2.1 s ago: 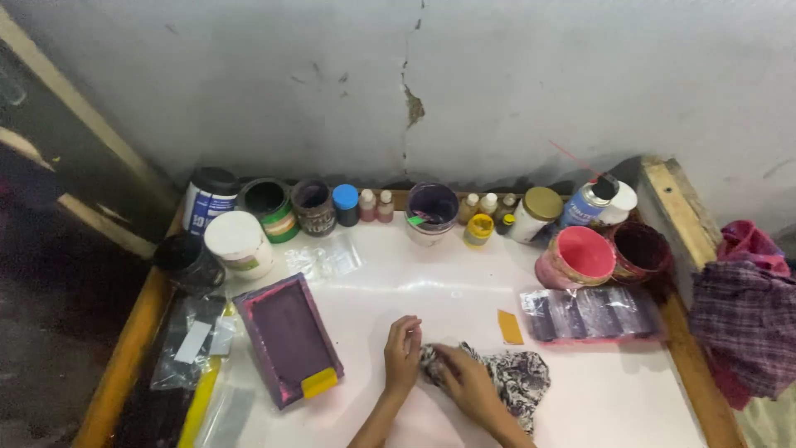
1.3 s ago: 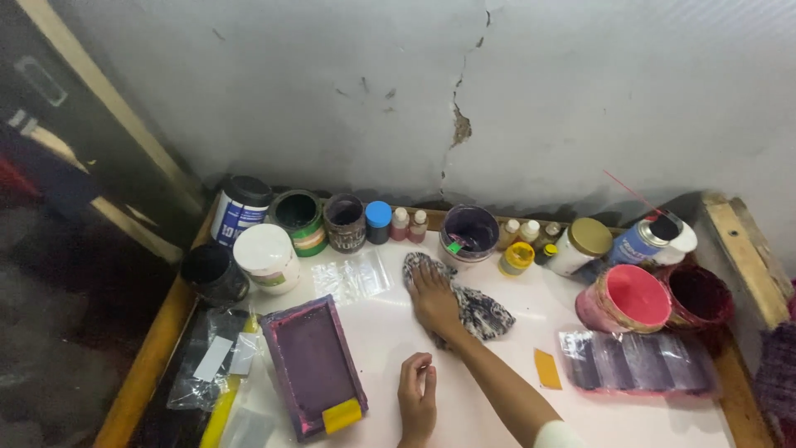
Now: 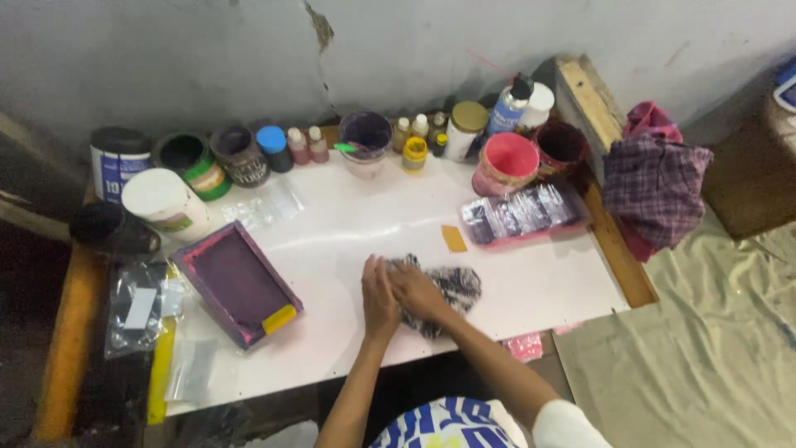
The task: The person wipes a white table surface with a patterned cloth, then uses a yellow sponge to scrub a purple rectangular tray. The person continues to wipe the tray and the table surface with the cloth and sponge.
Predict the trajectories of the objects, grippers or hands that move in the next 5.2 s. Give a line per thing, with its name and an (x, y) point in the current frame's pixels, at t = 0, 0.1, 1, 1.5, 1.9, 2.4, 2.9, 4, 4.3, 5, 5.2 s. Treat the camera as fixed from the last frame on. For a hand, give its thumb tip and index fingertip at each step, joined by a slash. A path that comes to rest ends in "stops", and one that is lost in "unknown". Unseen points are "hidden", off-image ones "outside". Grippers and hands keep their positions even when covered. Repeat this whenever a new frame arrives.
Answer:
black-and-white patterned cloth: (442, 292) (440, 293) (444, 301) (435, 323) (397, 242) (410, 223) (454, 305) (520, 290) stops
strip of clear plastic bags: (264, 208) (264, 208) (264, 208) (264, 208) (264, 208) (264, 208) (264, 208) (260, 207) (257, 208) (333, 219) (367, 225)
left hand: (387, 285)/(380, 258) (392, 285)/(392, 262) (402, 270)/(410, 261) (349, 280)/(338, 269) (345, 279)/(336, 268) (345, 276)/(337, 267) (353, 274)/(344, 266) (355, 271)/(354, 271) (357, 269)/(352, 273) (345, 247)/(341, 237) (342, 246)/(329, 236)
right hand: (385, 289)/(378, 282) (385, 290)/(378, 286) (399, 266)/(401, 272) (391, 312)/(391, 297) (366, 212)/(375, 203) (379, 191)/(384, 180) (414, 302)/(410, 294) (265, 219)/(276, 223) (273, 211)/(276, 217) (396, 211)/(391, 215) (430, 225)/(426, 228)

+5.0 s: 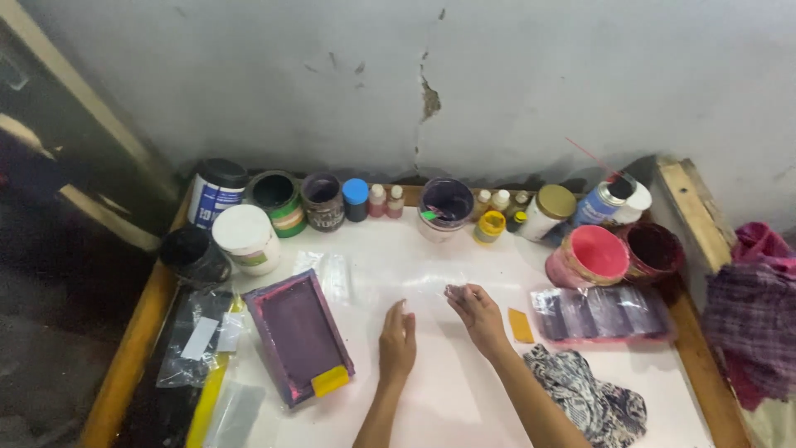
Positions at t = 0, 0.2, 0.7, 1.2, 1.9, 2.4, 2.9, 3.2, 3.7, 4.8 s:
strip of clear plastic bags: (400, 281) (430, 291) (439, 301) (449, 310) (438, 294) (438, 293) (437, 293) (437, 294) (429, 294) (429, 294)
purple rectangular tray (screen frame): (298, 339) (298, 339) (298, 339) (298, 339) (298, 339) (298, 339) (298, 339) (298, 339) (298, 339) (458, 310)
left hand: (410, 316)/(405, 301) (407, 313)/(392, 298) (384, 262)/(361, 261) (428, 332)/(421, 314) (426, 318)/(414, 298) (426, 319)/(414, 301) (423, 319)/(409, 305) (428, 321)/(415, 304) (385, 365)/(374, 349) (436, 346)/(429, 328)
right hand: (468, 288)/(461, 290) (498, 308)/(492, 309) (512, 325)/(506, 325) (510, 333)/(532, 320) (485, 314)/(490, 296) (485, 315)/(495, 297) (486, 315)/(496, 302) (487, 316)/(495, 301) (453, 327)/(455, 310) (501, 345)/(493, 328)

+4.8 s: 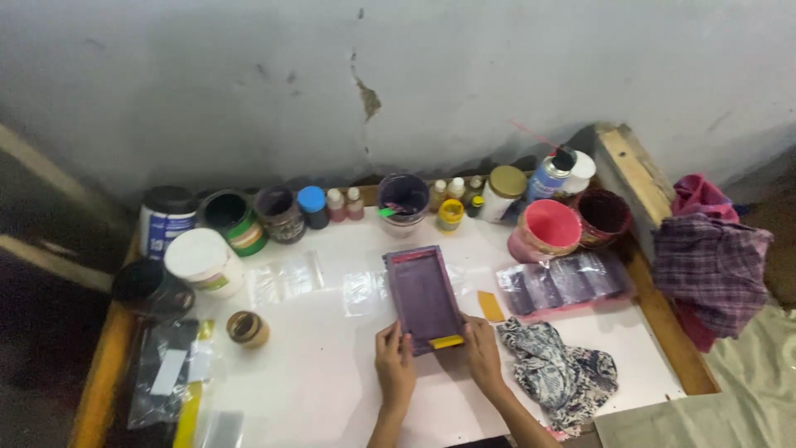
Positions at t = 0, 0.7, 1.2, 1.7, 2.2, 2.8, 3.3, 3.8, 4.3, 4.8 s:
purple rectangular tray (screen frame): (424, 299) (455, 279) (456, 280) stops
green-handled spatula: (393, 212) (393, 212) (393, 212) (393, 212) (417, 192) (448, 198) (470, 210) (514, 277) (513, 279) (492, 232)
left hand: (406, 337)/(399, 321) (437, 309)/(431, 294) (440, 310)/(431, 296) (428, 309)/(424, 298) stops
right hand: (468, 325)/(461, 311) (498, 307)/(490, 292) (498, 310)/(497, 295) (383, 240)/(392, 205) (419, 176)/(418, 190) (491, 192)/(474, 204) (521, 216)/(509, 214) (569, 284)/(547, 284) (570, 291)/(554, 291) (547, 246)/(533, 243)

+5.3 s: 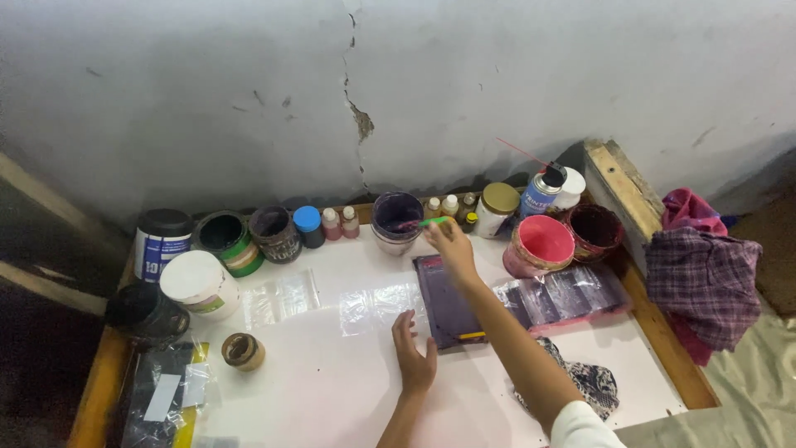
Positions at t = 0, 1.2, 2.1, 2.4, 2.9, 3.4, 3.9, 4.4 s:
yellow sponge squeegee: (471, 335) (461, 326) (443, 294) (451, 317) (444, 276) (450, 304) (456, 301) (440, 289)
left hand: (429, 337)/(414, 312) (475, 342)/(423, 299) stops
right hand: (432, 223)/(437, 219) (461, 328)/(469, 330) (451, 300)/(441, 291) (458, 323)/(448, 314) (446, 277)/(440, 275) (460, 314)/(448, 304) (453, 302)/(450, 301) (448, 294)/(436, 284)

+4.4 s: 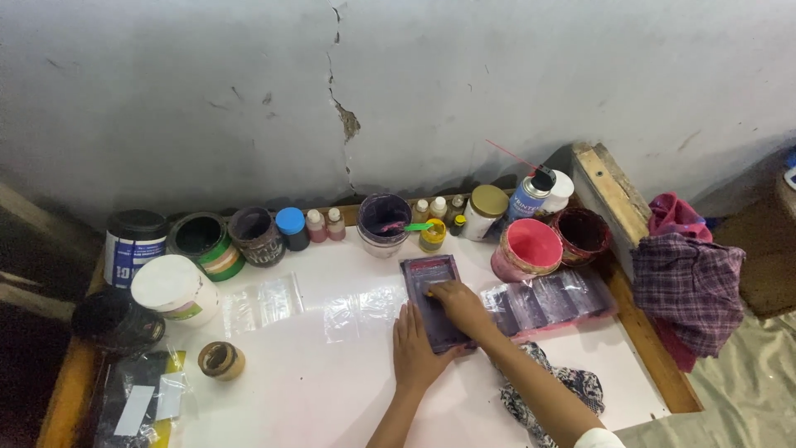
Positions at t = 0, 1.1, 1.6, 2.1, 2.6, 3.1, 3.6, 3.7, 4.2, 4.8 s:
yellow sponge squeegee: (430, 292) (433, 279) (431, 290) (439, 331) (430, 286) (432, 301) (442, 333) (441, 332) (441, 333) (438, 294)
left hand: (466, 349)/(412, 305) (465, 347)/(413, 304) (465, 347)/(413, 304) (459, 348)/(414, 304) (465, 346)/(413, 303) (465, 348)/(413, 303) (464, 351)/(412, 303) (454, 359)/(415, 302) (417, 292)/(414, 275) (415, 303)/(411, 276)
right hand: (438, 298)/(426, 288) (435, 281)/(426, 276) (440, 293)/(425, 290) (450, 337)/(437, 331) (434, 285)/(426, 282) (440, 311)/(428, 300) (453, 345)/(438, 333) (448, 346)/(438, 333) (451, 340)/(439, 333) (442, 294)/(435, 293)

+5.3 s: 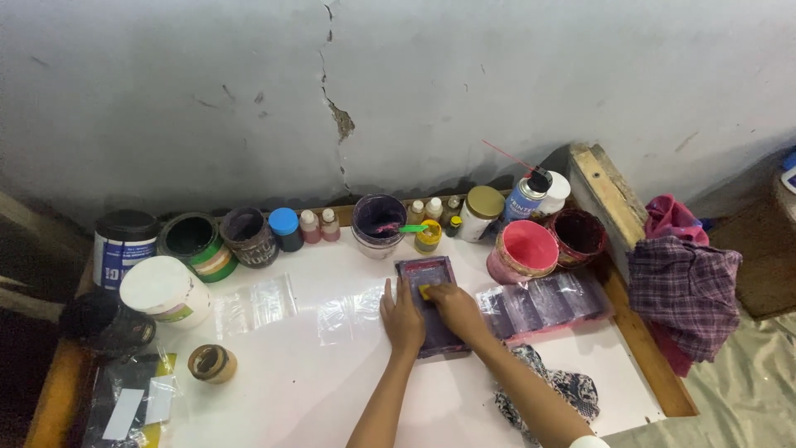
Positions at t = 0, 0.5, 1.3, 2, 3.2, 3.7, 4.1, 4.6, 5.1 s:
yellow sponge squeegee: (425, 291) (436, 328) (425, 289) (442, 319) (436, 330) (430, 275) (424, 294) (439, 328) hidden
right hand: (433, 296)/(423, 292) (445, 336)/(433, 326) (434, 291)/(421, 290) (445, 321)/(434, 320) (448, 334)/(438, 335) (430, 275)/(427, 273) (428, 295)/(419, 294) (446, 334)/(434, 334) (431, 276)/(420, 275)

